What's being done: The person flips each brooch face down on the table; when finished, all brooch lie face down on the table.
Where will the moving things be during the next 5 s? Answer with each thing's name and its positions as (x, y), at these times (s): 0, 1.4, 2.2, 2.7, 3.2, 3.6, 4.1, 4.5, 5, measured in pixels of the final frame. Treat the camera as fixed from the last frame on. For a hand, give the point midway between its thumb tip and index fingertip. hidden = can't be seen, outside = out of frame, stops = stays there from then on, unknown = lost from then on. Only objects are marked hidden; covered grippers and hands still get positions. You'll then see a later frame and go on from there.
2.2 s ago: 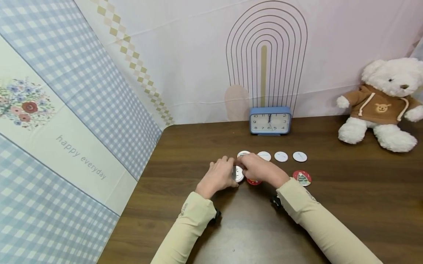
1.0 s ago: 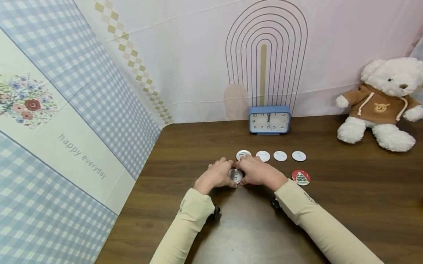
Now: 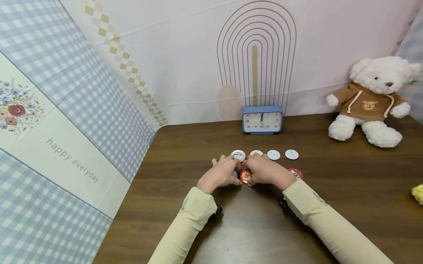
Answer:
red brooch with orange picture: (246, 177) (247, 170) (247, 168) (246, 170) (247, 172) (247, 174) stops
left hand: (242, 177) (244, 171) (243, 164) (243, 165) (245, 174) (246, 177) (245, 179) (246, 179) (251, 176)
right hand: (247, 180) (253, 171) (250, 168) (249, 171) (250, 174) (249, 177) (249, 178) (250, 178) (261, 175)

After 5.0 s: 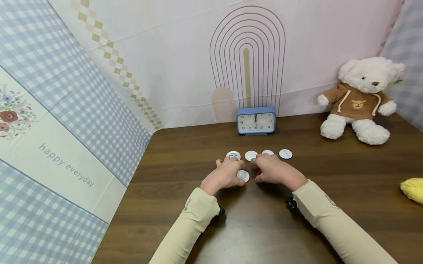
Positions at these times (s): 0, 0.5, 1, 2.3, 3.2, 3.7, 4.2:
left hand: (246, 176) (256, 175) (261, 177) (261, 167) (256, 167) (257, 174) (257, 177)
right hand: (256, 175) (266, 175) (268, 177) (269, 168) (264, 171) (262, 172) (261, 176)

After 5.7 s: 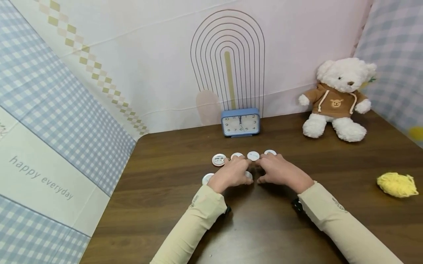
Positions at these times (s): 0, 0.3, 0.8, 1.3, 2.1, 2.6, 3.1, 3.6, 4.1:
left hand: (253, 175) (257, 174) (267, 177) (269, 178) (268, 172) (267, 167) (265, 167) (264, 169) (263, 173)
right hand: (258, 177) (268, 176) (277, 176) (278, 178) (279, 173) (275, 168) (272, 170) (271, 172) (267, 173)

